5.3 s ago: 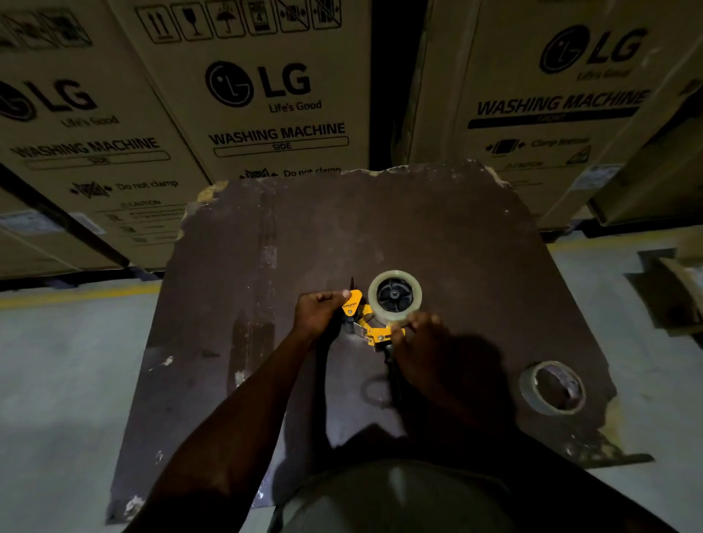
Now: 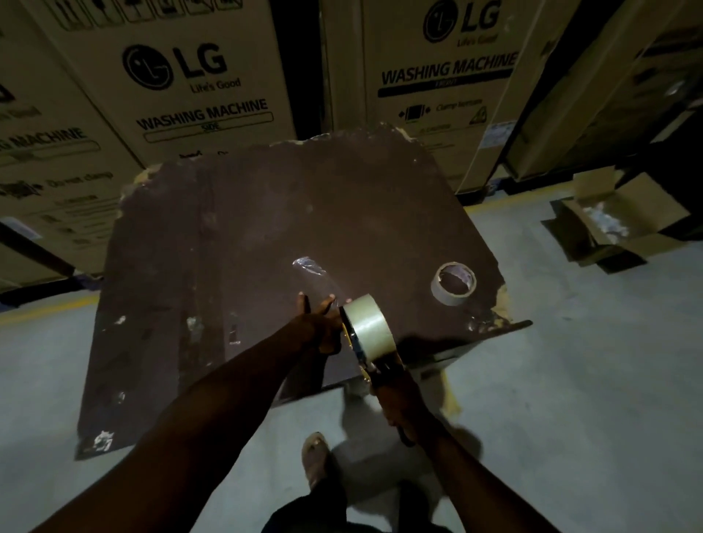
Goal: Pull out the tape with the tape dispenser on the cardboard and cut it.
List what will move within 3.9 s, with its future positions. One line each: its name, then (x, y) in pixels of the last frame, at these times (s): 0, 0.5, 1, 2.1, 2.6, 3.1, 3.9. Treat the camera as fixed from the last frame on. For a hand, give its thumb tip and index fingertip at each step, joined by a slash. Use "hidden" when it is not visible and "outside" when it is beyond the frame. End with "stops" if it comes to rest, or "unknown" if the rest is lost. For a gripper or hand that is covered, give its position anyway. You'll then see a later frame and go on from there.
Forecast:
yellow tape dispenser with tape roll: hidden (389, 377) (397, 402) (396, 393) (388, 404) (410, 401) (412, 359)

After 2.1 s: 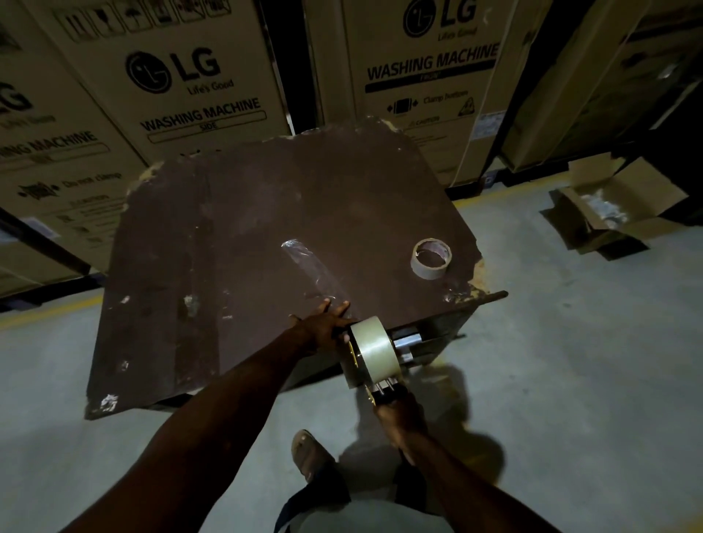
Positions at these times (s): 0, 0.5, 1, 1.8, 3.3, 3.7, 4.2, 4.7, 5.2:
yellow tape dispenser with tape roll: (375, 358) (369, 371) (388, 366) (380, 318) (326, 177) (311, 187) (307, 179) (300, 167) (302, 173)
left hand: (348, 340)/(355, 321) (346, 343)/(352, 329) (337, 332)/(359, 314) (324, 326)/(336, 326) (285, 190)/(282, 186) (264, 201)/(266, 200) (258, 176)/(260, 175) (257, 158)/(261, 158) (242, 146)/(268, 156)
right hand: (372, 396)/(382, 395) (376, 403)/(385, 410) (388, 416)/(390, 419) (370, 364)/(380, 374) (332, 209)/(345, 213) (321, 220)/(335, 222) (324, 215)/(332, 215) (316, 203)/(327, 205) unknown

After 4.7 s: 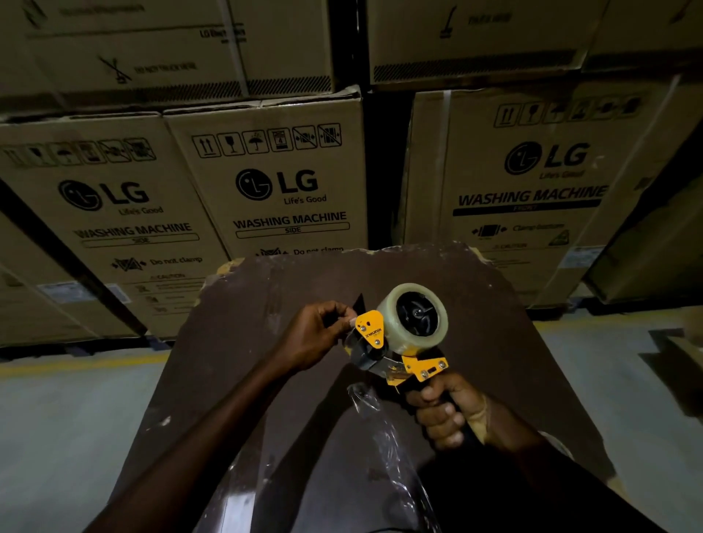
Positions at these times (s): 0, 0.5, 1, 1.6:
left hand: (352, 319)/(357, 323) (339, 306)/(364, 316) (336, 311)/(340, 323) (332, 324)/(332, 333)

